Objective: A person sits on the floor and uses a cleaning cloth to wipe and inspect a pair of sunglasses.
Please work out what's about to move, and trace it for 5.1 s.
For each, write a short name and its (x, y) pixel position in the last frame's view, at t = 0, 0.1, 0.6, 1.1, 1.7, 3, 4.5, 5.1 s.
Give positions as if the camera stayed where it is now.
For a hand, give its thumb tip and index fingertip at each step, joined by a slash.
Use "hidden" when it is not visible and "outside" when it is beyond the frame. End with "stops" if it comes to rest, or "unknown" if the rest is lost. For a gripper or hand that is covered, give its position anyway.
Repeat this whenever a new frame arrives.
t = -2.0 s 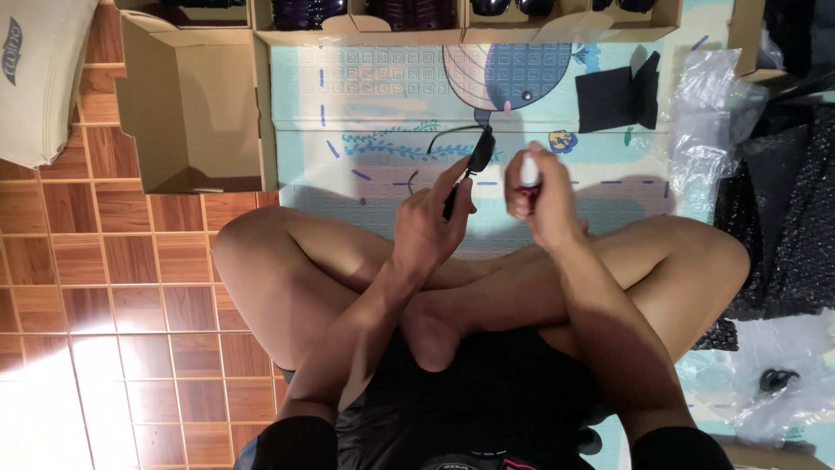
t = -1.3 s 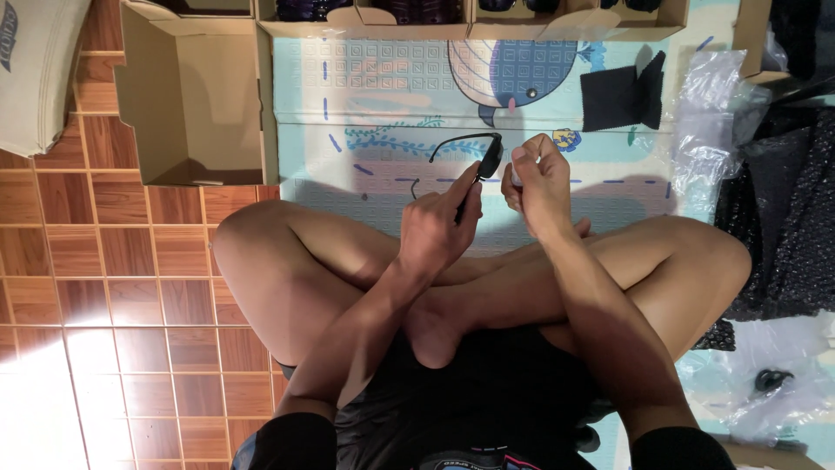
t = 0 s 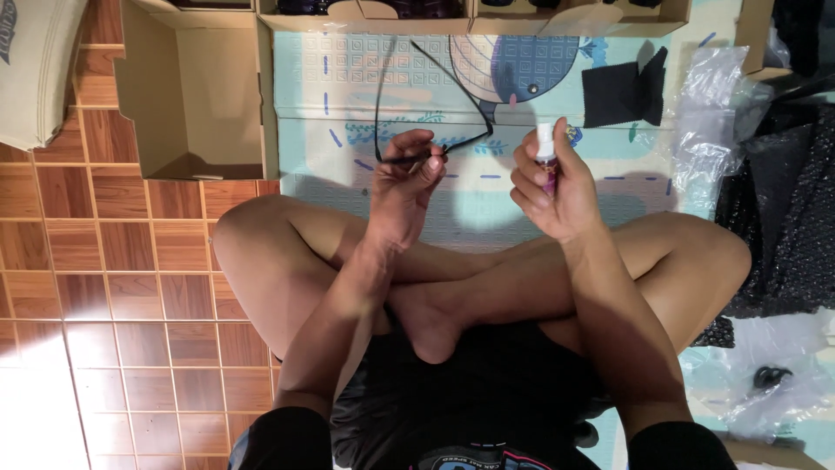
black sunglasses: (441, 151) (442, 149) (439, 161) (441, 158) (440, 156) (486, 211) (481, 188) (463, 165)
small spray bottle with white cap: (547, 157) (545, 151) (510, 182) hidden hidden (538, 163) hidden hidden
left hand: (441, 158)/(429, 138) (442, 158)/(433, 140) (460, 174)/(439, 155) (455, 165)/(440, 150) (450, 162)/(439, 149) (486, 212)/(486, 203) (475, 183)/(478, 177) (463, 166)/(460, 155)
right hand: (564, 123)/(528, 154) (568, 121)/(527, 149) (506, 150)/(498, 196) (490, 162)/(497, 173) (489, 160)/(494, 167) (508, 165)/(516, 190) (515, 145)/(510, 181) (489, 164)/(499, 202)

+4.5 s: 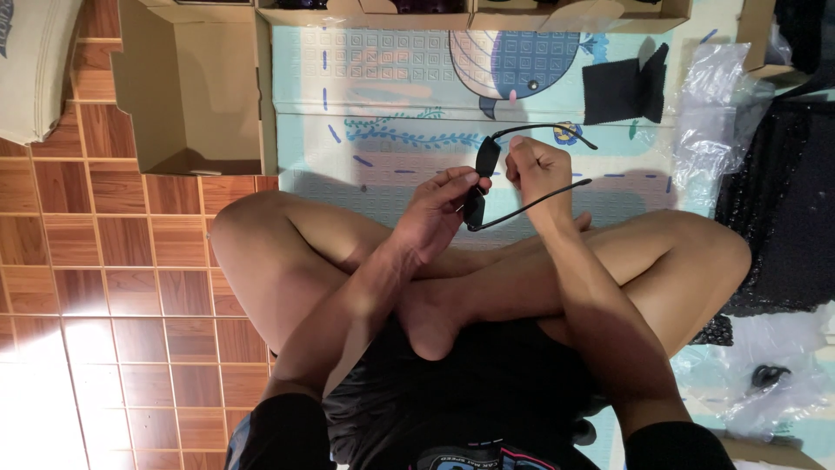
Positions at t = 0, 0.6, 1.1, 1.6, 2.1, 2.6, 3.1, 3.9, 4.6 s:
black sunglasses: (480, 183) (463, 159) (459, 153) (463, 154) (472, 162) (425, 144) (439, 128) (438, 134) (445, 132)
small spray bottle with white cap: hidden hidden hidden hidden hidden (721, 128) outside outside outside
black cleaning cloth: (650, 84) (650, 84) (650, 84) (650, 84) (650, 84) (650, 84) (650, 84) (649, 73) (551, 147)
left hand: (475, 178)/(477, 172) (462, 161)/(460, 150) (452, 154)/(452, 144) (453, 155)/(454, 146) (463, 163)/(467, 154) (416, 144)/(417, 139) (435, 135)/(428, 133) (441, 145)/(422, 146) (449, 138)/(434, 142)
right hand: (515, 140)/(510, 177) (488, 159)/(498, 198) (480, 162)/(501, 199) (485, 160)/(505, 196) (531, 137)/(525, 174) (673, 119)/(675, 120) (824, 208)/(833, 211) (664, 65)/(667, 65) (555, 115)/(549, 127)

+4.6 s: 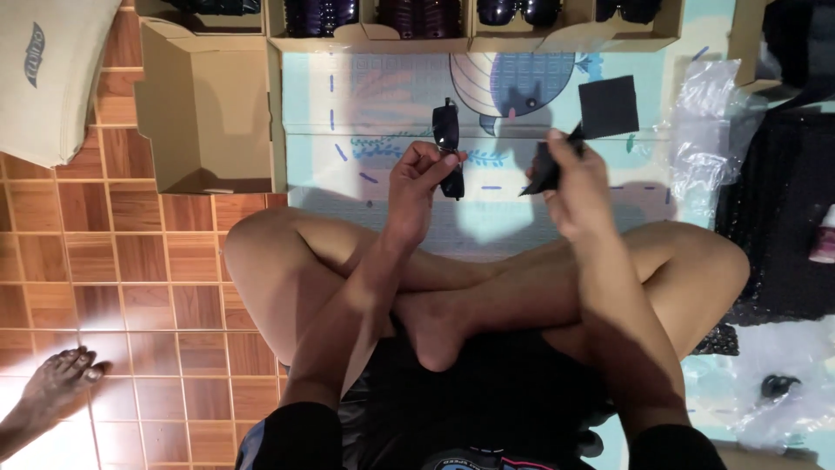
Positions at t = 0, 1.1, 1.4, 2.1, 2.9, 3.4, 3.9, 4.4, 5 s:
black sunglasses: (449, 151) (477, 201) (473, 200) (486, 206) (490, 208) (485, 211) (477, 207) stops
black cleaning cloth: (551, 163) (485, 166) (491, 166) (495, 158) (483, 169) (495, 166) (488, 161) (485, 164) (482, 164)
left hand: (452, 157)/(438, 160) (487, 193)/(461, 189) (481, 196)/(455, 191) (490, 192)/(464, 193) (491, 193)/(459, 192) (502, 201)/(463, 189) (497, 192)/(457, 178) (486, 192)/(450, 181) (492, 199)/(452, 179)
right hand: (552, 134)/(548, 145) (483, 177)/(488, 155) (496, 156)/(486, 154) (492, 164)/(499, 145) (477, 179)/(492, 159) (497, 167)/(511, 156) (491, 182)/(500, 154) (482, 175)/(482, 168) (468, 180)/(468, 176)

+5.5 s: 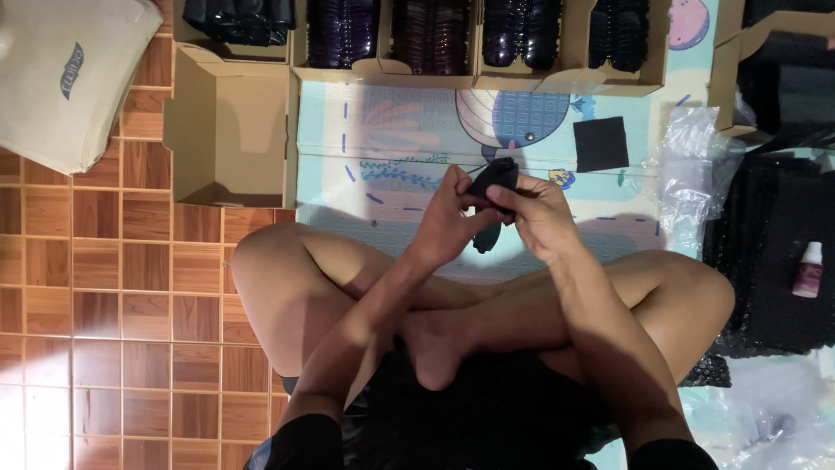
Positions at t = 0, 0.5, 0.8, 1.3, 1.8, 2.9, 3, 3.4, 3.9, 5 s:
black cleaning cloth: (496, 181) (510, 188) (506, 183) (503, 190) (495, 186) (479, 188) (486, 186) (497, 191) (502, 189) (517, 179)
left hand: (508, 215)/(471, 195) (512, 220)/(475, 204) (508, 220)/(474, 204) (509, 219)/(471, 203) (506, 214)/(464, 199) (488, 208)/(449, 198) (491, 211)/(449, 195) (501, 218)/(463, 201) (507, 222)/(470, 206) (510, 217)/(472, 203)
right hand: (490, 189)/(491, 189) (521, 178)/(518, 192) (507, 177)/(503, 184) (507, 176)/(507, 199) (503, 182)/(497, 204) (499, 203)/(489, 205) (491, 195)/(481, 195) (489, 200)/(489, 199) (500, 178)/(500, 186) (525, 169)/(521, 177)

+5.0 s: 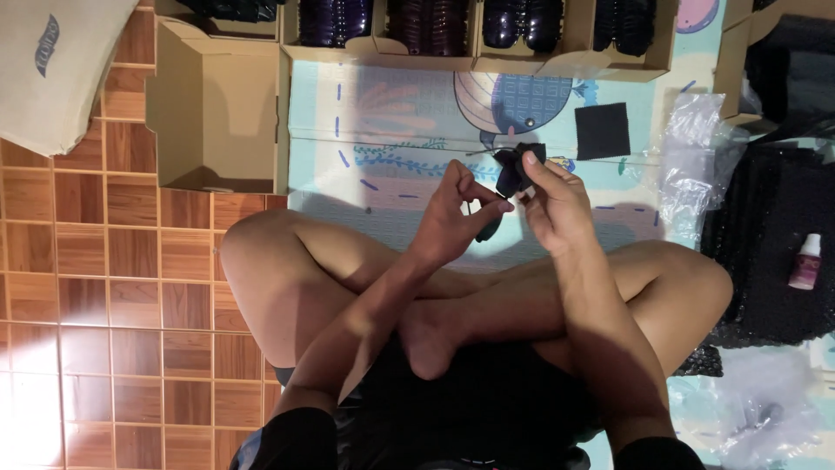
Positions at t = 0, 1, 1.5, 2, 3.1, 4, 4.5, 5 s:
black sunglasses: (498, 204) (484, 216) (481, 204) (454, 120) (509, 196) (481, 184) (477, 200) (478, 200)
black cleaning cloth: (517, 167) (475, 199) (483, 194) (549, 154) (535, 158) (509, 161) (498, 168) (495, 169)
left hand: (509, 206)/(470, 191) (462, 184)/(459, 190) (467, 212)/(461, 215) (418, 164)/(426, 165) (486, 207)/(488, 186) (484, 196)/(479, 184) (484, 199)/(476, 202) (486, 202)/(480, 201)
right hand: (524, 157)/(520, 165) (475, 210)/(482, 218) (484, 199)/(488, 199) (571, 145)/(567, 156) (542, 165)/(539, 179) (489, 178)/(496, 169) (487, 190)/(492, 177) (486, 194)/(487, 179)

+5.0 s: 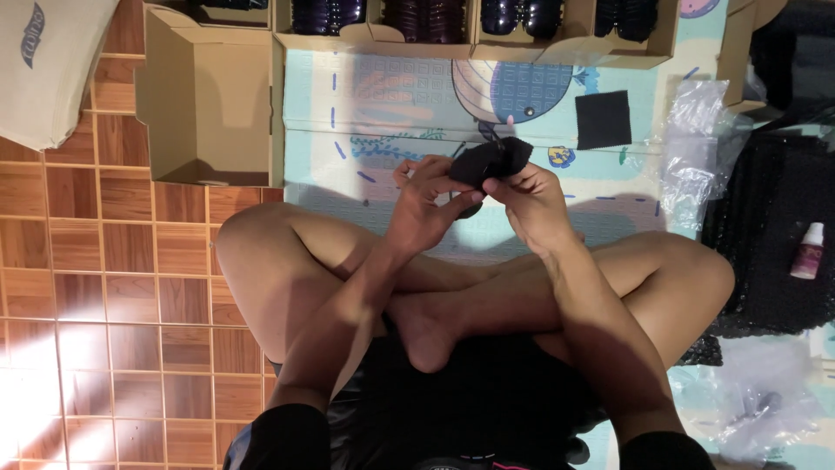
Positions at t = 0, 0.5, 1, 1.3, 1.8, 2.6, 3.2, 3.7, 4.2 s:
black sunglasses: (476, 191) (470, 190) (470, 187) (472, 187) (481, 193) (495, 207) (492, 201) (485, 175) (494, 205)
black cleaning cloth: (493, 159) (498, 164) (492, 172) (490, 170) (501, 176) (502, 176) (497, 163) (487, 159) (503, 170)
left hand: (483, 193)/(478, 192) (470, 186)/(458, 193) (469, 188)/(465, 195) (469, 186)/(462, 191) (479, 193)/(470, 204) (498, 209)/(488, 212) (492, 194)/(486, 202) (476, 176)/(477, 187) (497, 204)/(486, 211)
right hand: (485, 185)/(486, 170) (492, 189)/(494, 170) (519, 191)/(495, 162) (496, 174)/(494, 161) (498, 175)/(500, 168) (521, 159)/(509, 180) (512, 163)/(505, 162) (499, 165)/(484, 171) (518, 161)/(513, 170)

